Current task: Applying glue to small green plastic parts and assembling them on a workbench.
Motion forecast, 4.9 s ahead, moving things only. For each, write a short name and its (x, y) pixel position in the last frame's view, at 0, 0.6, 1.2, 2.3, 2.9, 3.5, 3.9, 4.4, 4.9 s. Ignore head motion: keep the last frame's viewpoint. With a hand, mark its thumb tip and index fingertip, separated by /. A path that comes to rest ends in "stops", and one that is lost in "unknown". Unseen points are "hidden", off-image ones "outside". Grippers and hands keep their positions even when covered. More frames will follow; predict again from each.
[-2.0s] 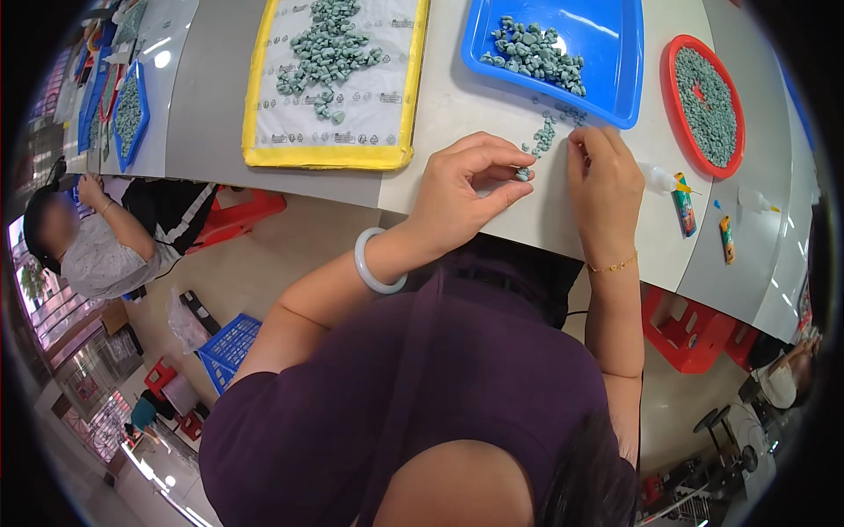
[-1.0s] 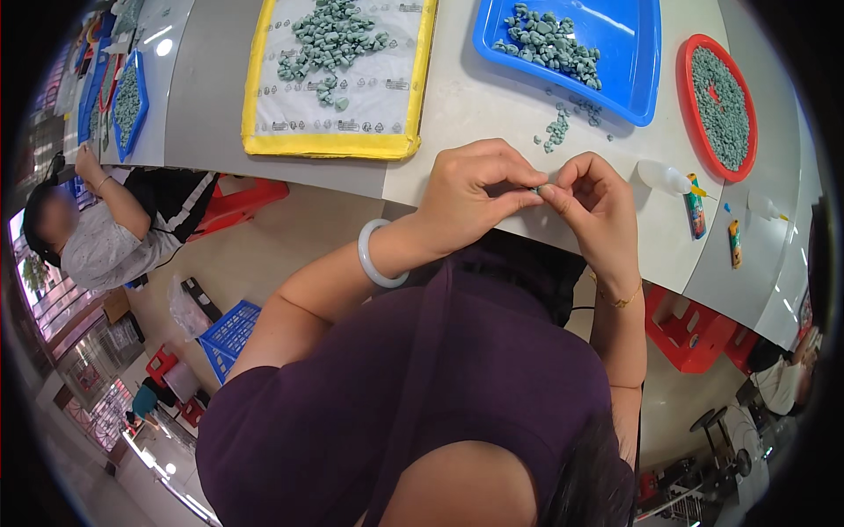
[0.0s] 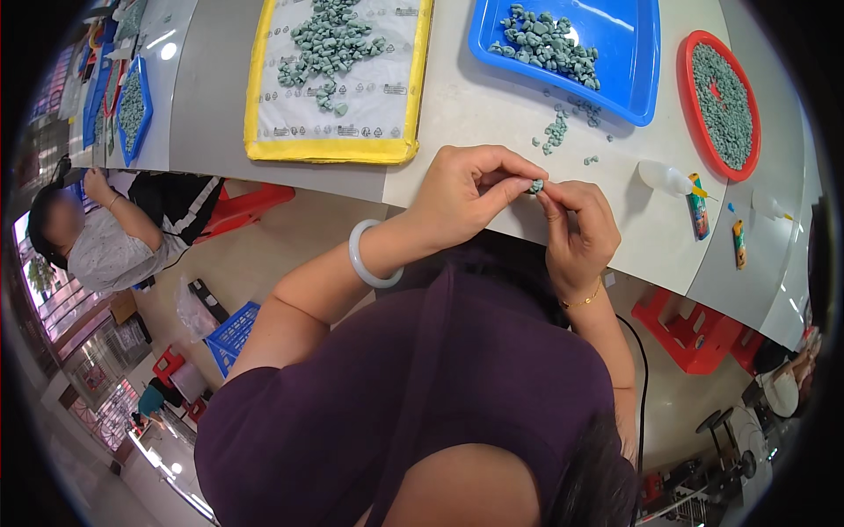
white glue bottle with yellow nozzle: (665, 178) (665, 178) (665, 178) (616, 208) (614, 205) (618, 212) (616, 213) (619, 209) (666, 183)
small green plastic part: (535, 187) (558, 45) hidden hidden hidden hidden hidden hidden hidden
small green plastic part: hidden hidden hidden (539, 175) (538, 175) (534, 175) (534, 175) (534, 175) (518, 154)
left hand: (525, 182)/(541, 177) (552, 59)/(554, 42) outside (539, 191)/(546, 166) stops
right hand: (546, 189)/(550, 186) (568, 190)/(564, 176) (561, 191)/(556, 179) (596, 215)/(611, 180) (595, 213)/(616, 176) (625, 214)/(625, 196) (623, 214)/(624, 195) (627, 215)/(626, 194) (665, 187)/(701, 188)

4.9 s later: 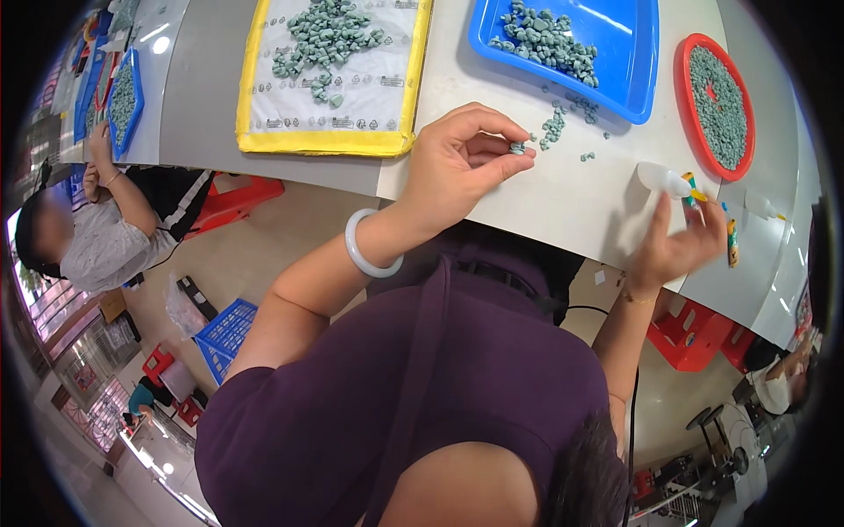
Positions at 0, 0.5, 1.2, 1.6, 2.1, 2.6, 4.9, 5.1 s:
small green plastic part: (517, 148) (508, 133) (535, 165) (533, 164) (535, 174) (538, 181) hidden hidden
left hand: (526, 161)/(529, 141) (515, 148)/(513, 120) (539, 184)/(546, 157) (538, 182)/(538, 156) (540, 191)/(541, 165) (533, 194)/(541, 173) outside outside
right hand: (661, 184)/(696, 186) (541, 146)/(545, 139) (577, 183)/(581, 179) (576, 188)/(577, 181) (556, 186)/(559, 182) (546, 185)/(548, 177) unknown

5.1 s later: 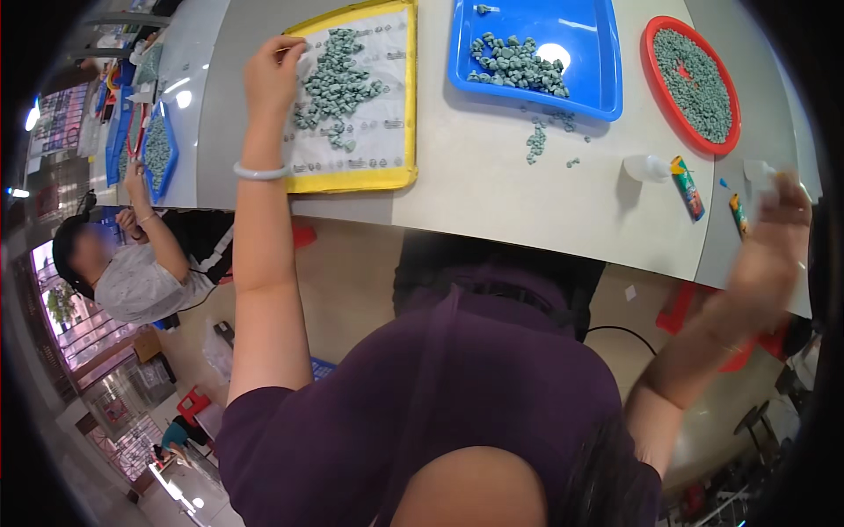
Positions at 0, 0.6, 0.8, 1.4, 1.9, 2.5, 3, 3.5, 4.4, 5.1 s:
white glue bottle with yellow nozzle: (646, 169) (610, 196) (605, 203) (609, 203) (608, 202) (654, 172) (643, 165) stops
left hand: (303, 50)/(303, 47) (515, 188)/(520, 169) (521, 197)/(526, 177) (523, 197)/(529, 175) unknown

